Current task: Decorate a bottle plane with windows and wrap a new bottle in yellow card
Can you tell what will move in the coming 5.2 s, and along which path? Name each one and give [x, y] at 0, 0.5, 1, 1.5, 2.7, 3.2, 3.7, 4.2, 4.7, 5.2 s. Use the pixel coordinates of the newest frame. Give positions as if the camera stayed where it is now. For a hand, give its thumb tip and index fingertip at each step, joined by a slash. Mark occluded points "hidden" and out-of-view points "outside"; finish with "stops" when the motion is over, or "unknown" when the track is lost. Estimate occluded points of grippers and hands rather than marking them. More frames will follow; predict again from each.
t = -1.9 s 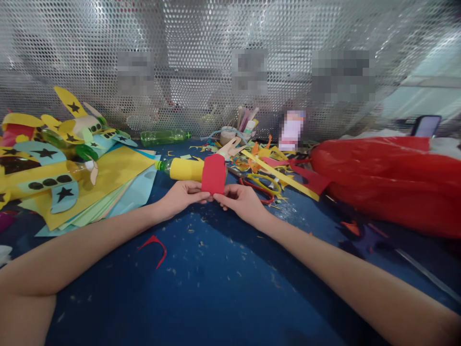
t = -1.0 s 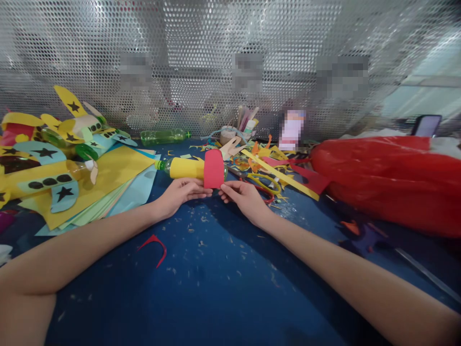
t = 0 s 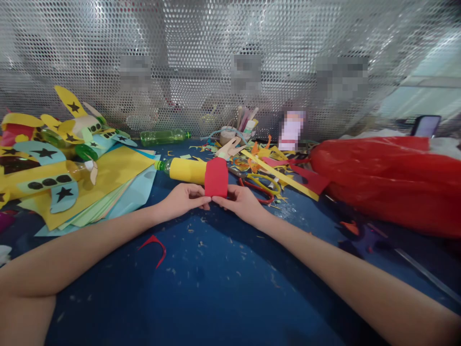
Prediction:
red rounded card piece: [216, 178] [216, 176] [210, 171] [207, 173] [206, 178] [208, 172] [209, 176] [212, 176] [208, 178] [204, 178]
right hand: [212, 199]/[211, 196] [212, 197]/[211, 193] [217, 188]/[219, 192] [221, 183]/[220, 191] [212, 196]/[213, 198] [219, 185]/[216, 195] [213, 197]/[211, 194] [213, 197]/[211, 192] [212, 199]/[211, 197] [219, 187]/[217, 198]

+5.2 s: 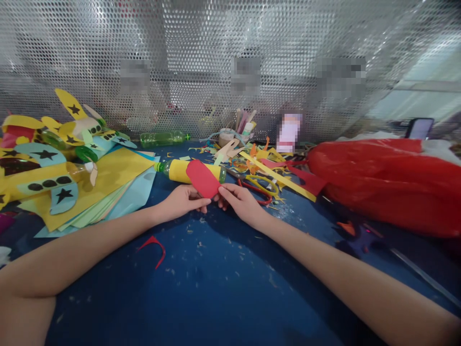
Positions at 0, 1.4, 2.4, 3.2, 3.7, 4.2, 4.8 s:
red rounded card piece: [203, 179] [205, 183] [202, 183] [213, 193] [207, 187] [207, 201] [221, 191]
left hand: [211, 201]/[209, 206] [210, 194]/[207, 207] [210, 195]/[208, 204] [205, 190]/[205, 190] [205, 187]/[204, 187] [210, 198]/[206, 198] [210, 196]/[200, 203]
right hand: [217, 188]/[216, 199] [213, 195]/[214, 198] [220, 184]/[218, 197] [224, 179]/[225, 192] [221, 185]/[229, 183] [206, 215]/[210, 185] [231, 179]/[227, 167]

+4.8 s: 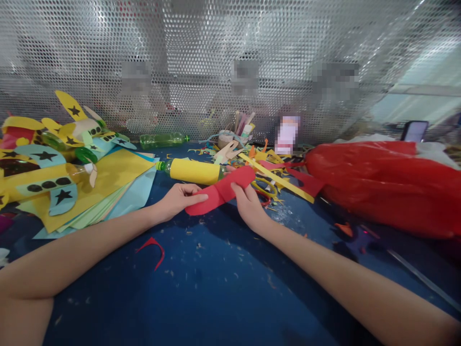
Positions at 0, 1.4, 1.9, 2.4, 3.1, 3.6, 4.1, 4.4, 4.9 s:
red rounded card piece: [220, 192] [210, 201] [199, 175] [193, 169] [197, 187] stops
red-handled scissors: [261, 198] [248, 190] [249, 189] [249, 189] [242, 197] stops
left hand: [209, 198]/[199, 204] [209, 205]/[212, 179] [198, 180]/[199, 153] [190, 177]/[195, 143] [193, 191]/[208, 161] [193, 191]/[208, 161] [192, 191]/[207, 162] stops
right hand: [230, 181]/[226, 169] [245, 187]/[255, 188] unknown

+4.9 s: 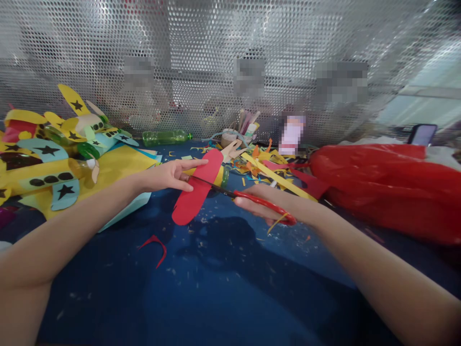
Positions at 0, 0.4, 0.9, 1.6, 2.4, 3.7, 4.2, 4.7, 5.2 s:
red rounded card piece: [198, 187] [198, 188] [199, 189] [198, 190] [209, 192] [194, 199] [201, 201] [189, 204] [189, 204]
red-handled scissors: [243, 196] [241, 197] [242, 197] [241, 197] hidden [254, 190] stops
yellow card strip: [280, 180] [280, 180] [280, 180] [280, 180] [280, 180] [280, 180] [280, 180] [281, 176] [265, 161]
left hand: [195, 190]/[210, 162] [194, 190]/[210, 163] [196, 192]/[213, 163] [196, 192]/[212, 163] [206, 195]/[213, 167] [190, 186]/[199, 186] [212, 203]/[216, 199] [209, 198]/[210, 192] [207, 186]/[211, 187]
right hand: [229, 206]/[255, 212] [231, 207]/[250, 220] [229, 208]/[248, 219] [228, 204]/[248, 213] unknown

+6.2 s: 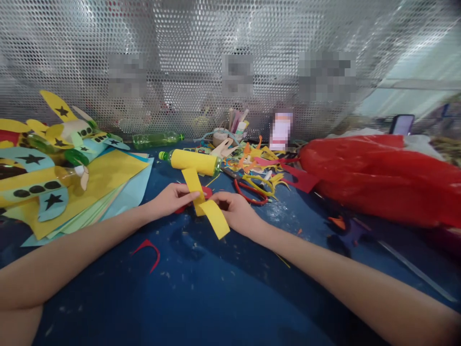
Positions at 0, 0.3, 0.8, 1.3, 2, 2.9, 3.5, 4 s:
yellow card strip: [203, 202] [205, 200] [211, 198] [206, 196] [192, 183] [196, 186] [202, 185] [237, 155]
left hand: [202, 194]/[205, 198] [199, 192]/[200, 201] [204, 208]/[211, 194] [204, 193]/[202, 196] [193, 181]/[194, 178] [192, 180]/[193, 180] [194, 178]/[193, 185] [192, 176]/[195, 185]
right hand: [204, 210]/[204, 209] [208, 211]/[206, 210] [208, 209]/[215, 202] [205, 211]/[213, 206] [209, 196]/[211, 190] [209, 197]/[212, 195] [211, 195]/[213, 196] [253, 165]/[248, 157]

